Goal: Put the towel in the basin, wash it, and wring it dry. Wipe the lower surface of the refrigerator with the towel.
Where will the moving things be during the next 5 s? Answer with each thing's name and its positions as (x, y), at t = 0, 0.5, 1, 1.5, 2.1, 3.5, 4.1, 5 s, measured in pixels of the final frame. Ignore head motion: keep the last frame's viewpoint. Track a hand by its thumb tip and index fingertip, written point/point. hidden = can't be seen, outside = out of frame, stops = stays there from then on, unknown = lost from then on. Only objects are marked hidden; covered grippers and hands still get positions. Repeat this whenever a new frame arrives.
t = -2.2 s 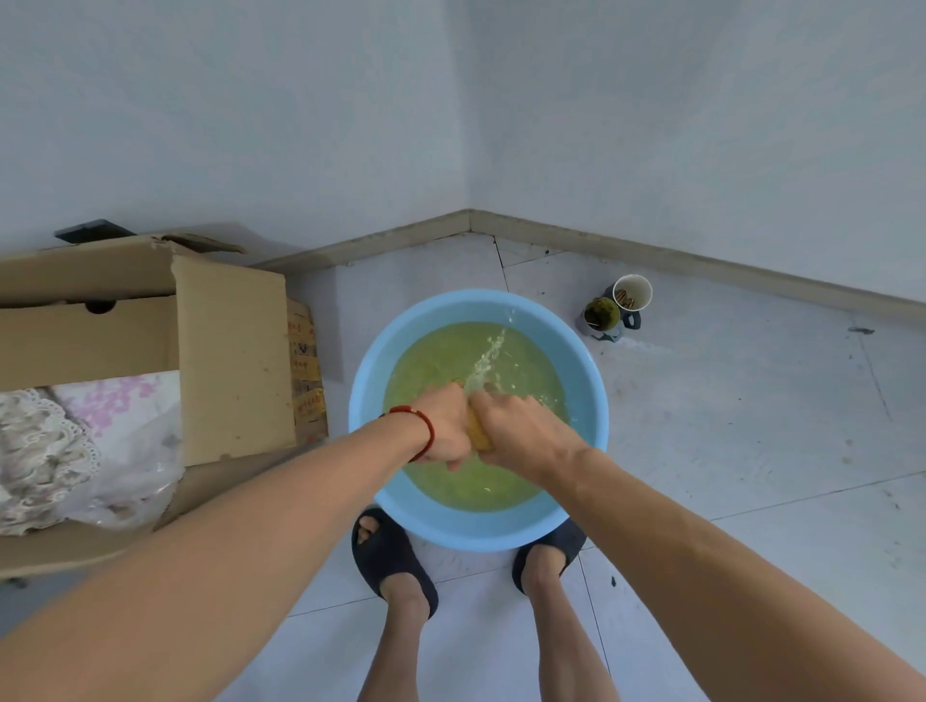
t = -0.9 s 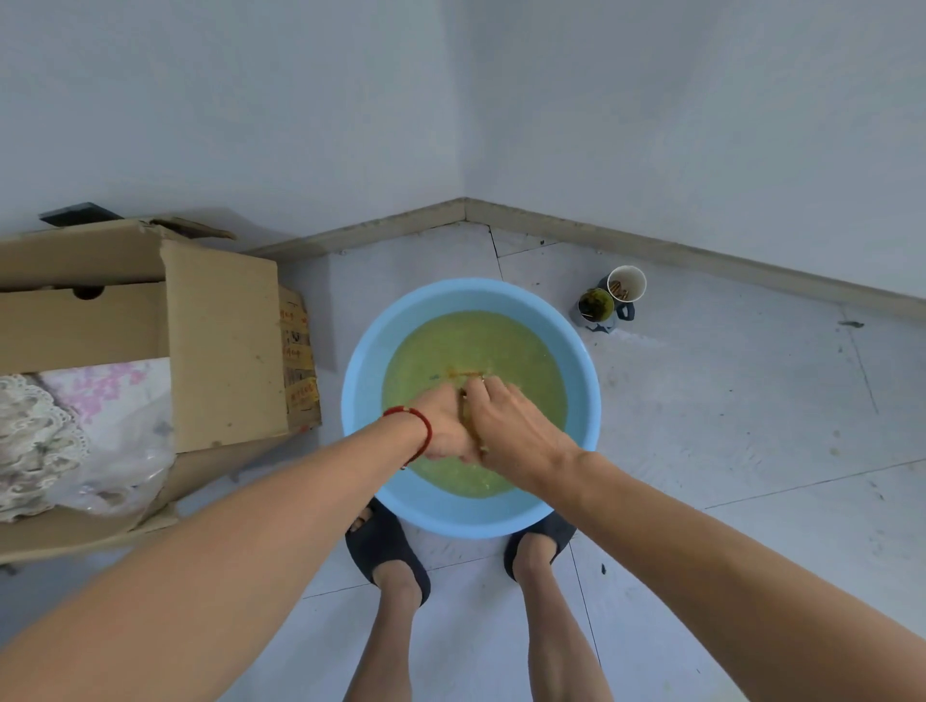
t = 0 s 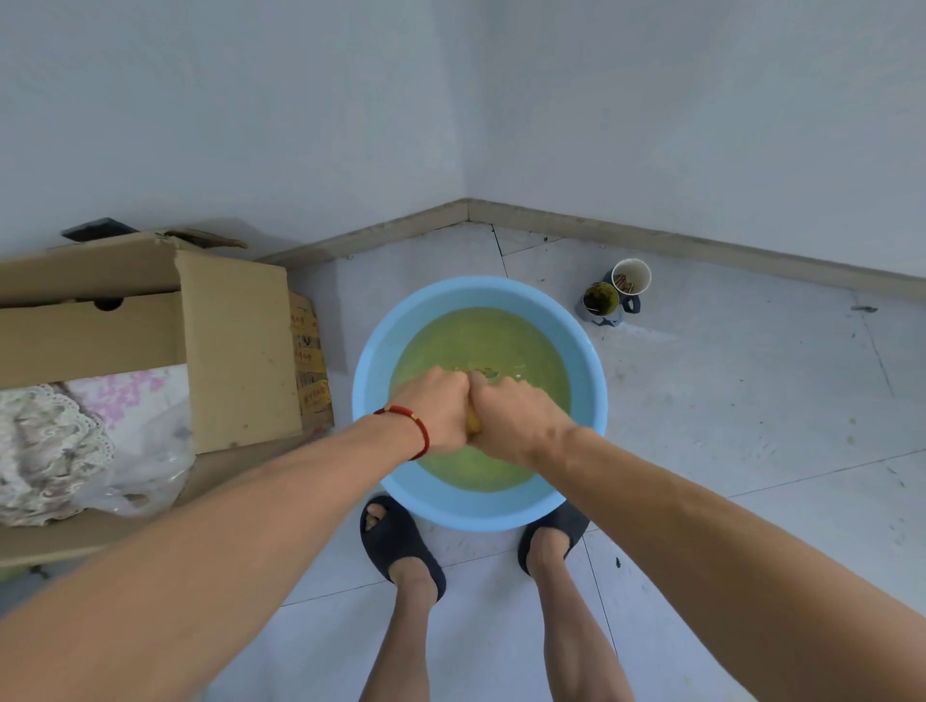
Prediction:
yellow towel: (473, 420) (488, 415) (516, 405) hidden hidden hidden hidden hidden
left hand: (460, 426)/(457, 421) (469, 449)/(468, 432) (540, 462)/(529, 418) unknown
right hand: (471, 426)/(472, 393) (472, 413)/(477, 374) (514, 481)/(525, 368) unknown

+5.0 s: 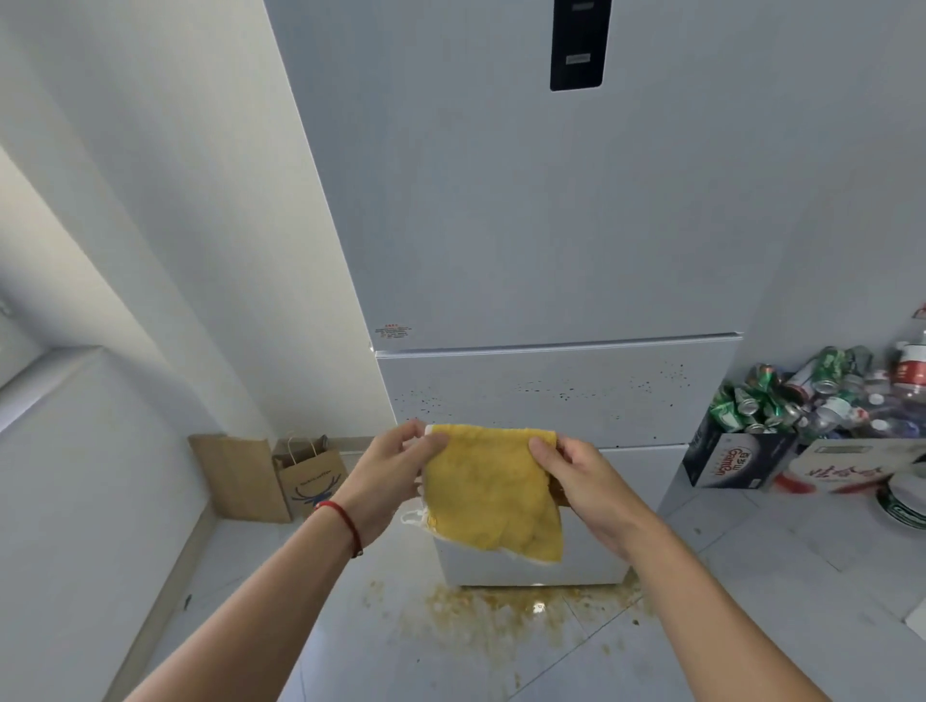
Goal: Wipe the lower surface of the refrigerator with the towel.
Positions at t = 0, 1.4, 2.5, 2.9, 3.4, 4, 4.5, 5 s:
yellow towel: (491, 489) (516, 364) (415, 367) (500, 373) (584, 368) (609, 369) (660, 389) (444, 399)
left hand: (449, 433)/(444, 455) (375, 353)/(371, 339) (348, 368)/(368, 360) (364, 398)/(364, 395) (469, 405)/(478, 387) (506, 407)/(516, 391) (423, 431)/(428, 415) (381, 446)/(384, 435)
right hand: (534, 436)/(513, 454) (496, 369)/(502, 346) (391, 380)/(383, 354) (465, 376)/(486, 346) (550, 379)/(568, 345) (569, 377)/(591, 342) (639, 372)/(692, 365) (438, 418)/(417, 395)

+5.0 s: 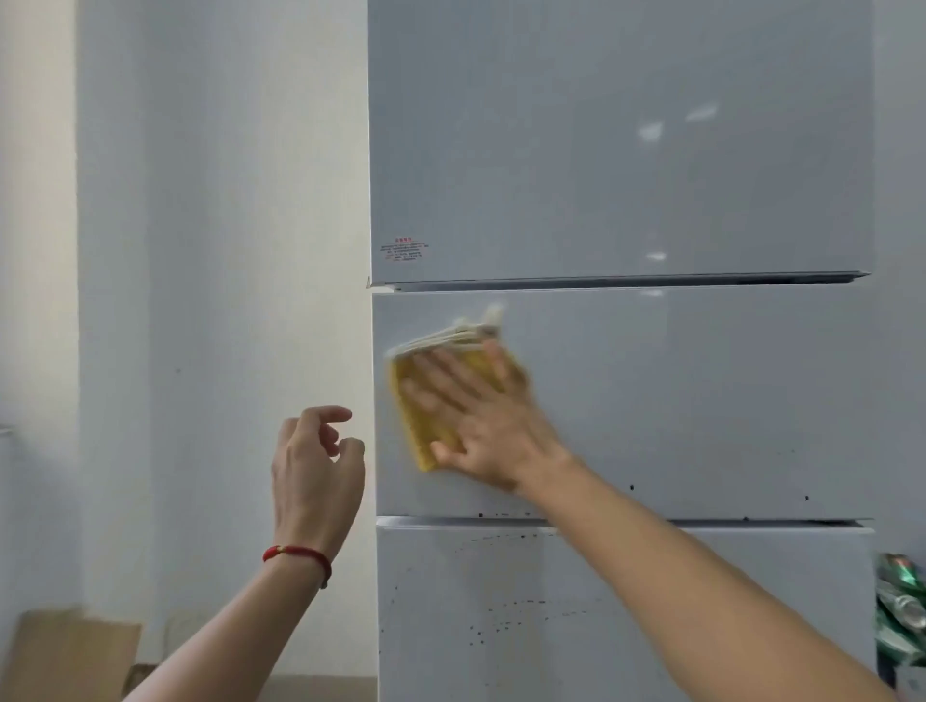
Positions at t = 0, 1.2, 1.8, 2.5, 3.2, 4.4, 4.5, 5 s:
yellow towel: (454, 394) (448, 446) (650, 477) (840, 471) (844, 362) (420, 323) (503, 318) (736, 314)
grey refrigerator door with black display panel: (622, 133) (622, 133) (622, 133) (622, 133) (622, 133) (622, 133) (622, 133) (606, 27)
left hand: (340, 441)/(352, 418) (336, 490)/(335, 450) (389, 482)/(396, 445) (533, 485)/(554, 451) (465, 458)/(484, 426) (367, 420)/(372, 385) (377, 413)/(379, 380) (388, 253)/(398, 270)
right hand: (440, 438)/(416, 374) (405, 462)/(431, 407) (605, 510)/(618, 446) (804, 486)/(865, 444) (796, 322)/(872, 313) (390, 374)/(386, 305) (468, 365)/(472, 300) (701, 342)/(709, 286)

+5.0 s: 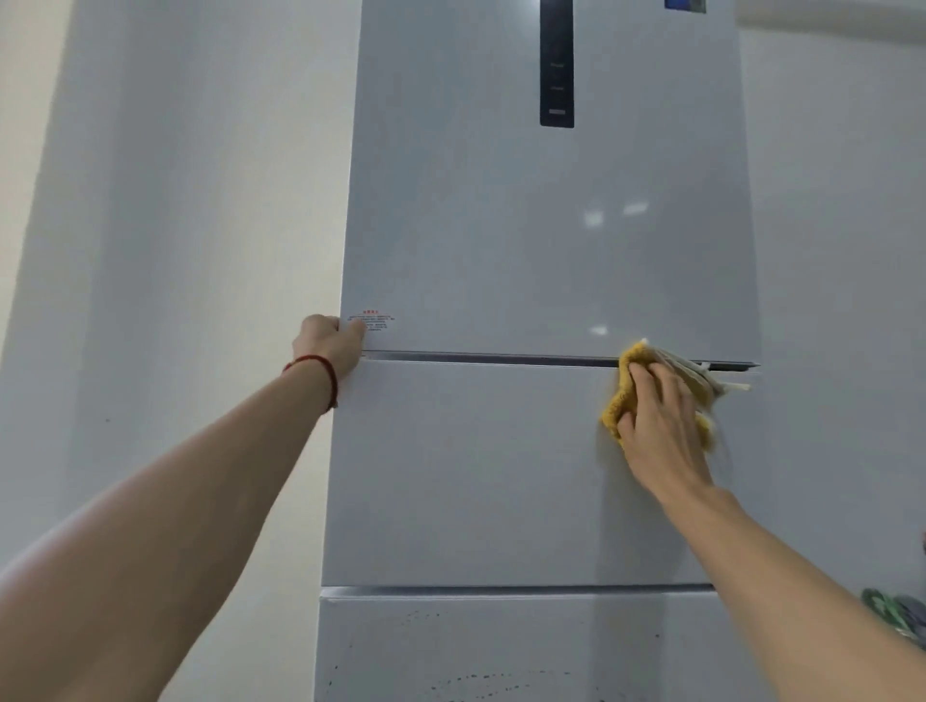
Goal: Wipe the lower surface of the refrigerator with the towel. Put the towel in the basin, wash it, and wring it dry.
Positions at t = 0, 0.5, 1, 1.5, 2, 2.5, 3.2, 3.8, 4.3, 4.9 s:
yellow towel: (660, 394) (644, 386) (537, 332) (677, 411) (389, 384) (709, 430) (440, 527) (435, 590) hidden hidden
grey refrigerator door with black display panel: (551, 166) (553, 171) (558, 162) (562, 169) (544, 221) (544, 221) (544, 221) (544, 221) hidden hidden
left hand: (357, 323)/(364, 338) (352, 320)/(354, 331) (344, 306)/(332, 314) (352, 314)/(351, 327) (311, 371)/(305, 358) (417, 430)/(407, 418) (372, 513)/(377, 509) outside unknown
right hand: (632, 416)/(637, 367) (612, 395)/(616, 345) (514, 347)/(504, 309) (637, 400)/(660, 371) (346, 420)/(347, 363) (667, 430)/(707, 396) (424, 560)/(409, 513) (447, 607)/(435, 574) unknown

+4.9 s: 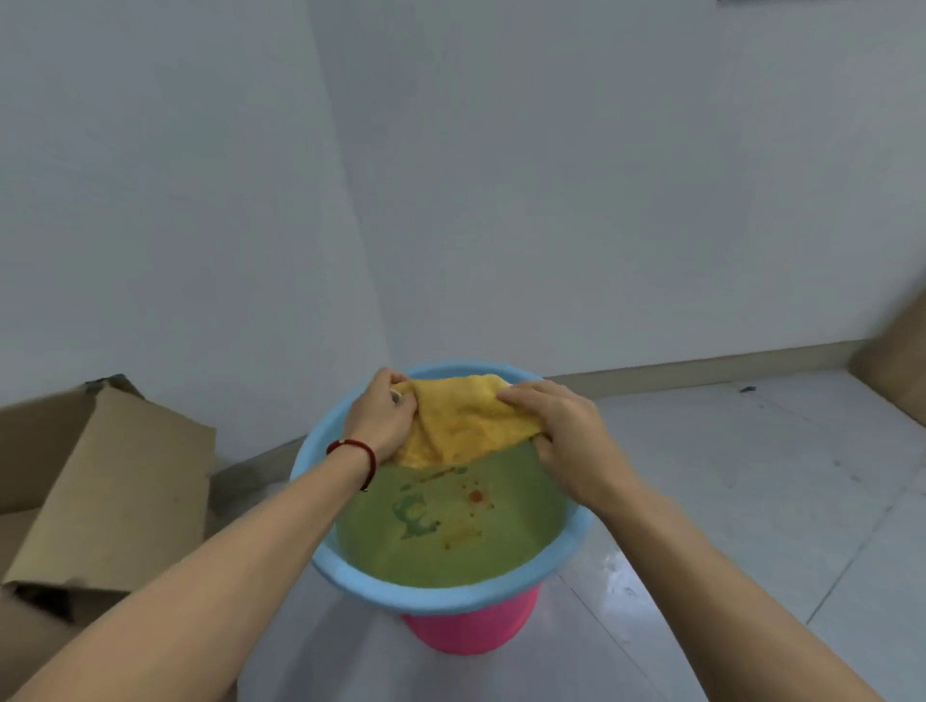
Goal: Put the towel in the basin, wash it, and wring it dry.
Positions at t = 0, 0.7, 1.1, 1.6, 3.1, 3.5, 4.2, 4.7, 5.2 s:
yellow towel: (460, 418) (456, 496) (460, 495) (447, 484) (445, 484) (450, 492) (449, 488) (447, 461) (443, 405)
left hand: (407, 392)/(408, 385) (415, 495)/(390, 468) (451, 461)/(468, 478) (417, 453)/(424, 471) (435, 456)/(444, 480) (409, 451)/(418, 482) (414, 456)/(414, 479) (443, 424)/(437, 447) (458, 351)/(453, 366)
right hand: (542, 435)/(502, 397) (478, 476)/(498, 461) (435, 453)/(455, 469) (432, 439)/(438, 464) (421, 440)/(443, 455) (445, 448)/(459, 458) (448, 455)/(461, 460) (448, 418)/(470, 436) (426, 446)/(431, 381)

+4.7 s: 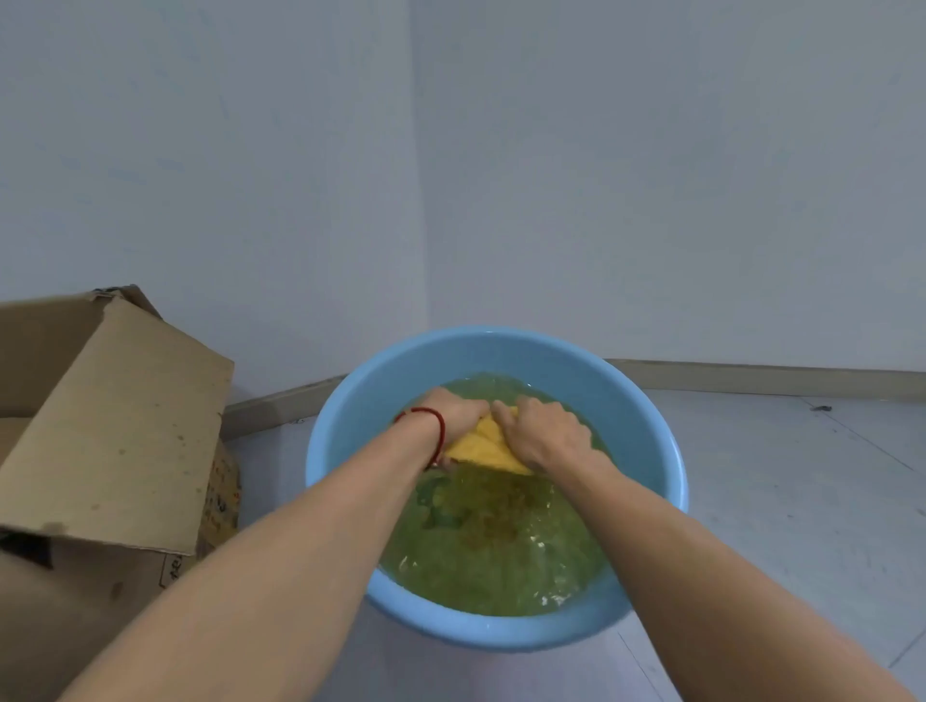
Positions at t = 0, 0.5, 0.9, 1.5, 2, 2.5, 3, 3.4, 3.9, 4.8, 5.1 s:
yellow towel: (488, 444) (502, 386) (493, 409) (537, 402) (498, 444) (518, 430) (493, 445) (520, 436) (486, 450) (483, 438) (491, 450)
left hand: (490, 403)/(478, 427) (532, 322)/(523, 341) (461, 451)/(497, 422) (511, 393)/(509, 394) (481, 469)/(480, 467) (483, 453)/(493, 432) (495, 494)/(498, 481) (504, 430)/(512, 421) (479, 490)/(470, 480) (453, 429)/(461, 434) (485, 495)/(484, 484)
right hand: (496, 396)/(515, 419) (475, 433)/(488, 352) (508, 382)/(503, 373) (554, 323)/(510, 374) (519, 468)/(512, 435) (505, 390)/(495, 416) (493, 471)/(495, 431) (509, 381)/(475, 424) (508, 453)/(503, 446) (484, 464)/(493, 462) (513, 435)/(503, 422)

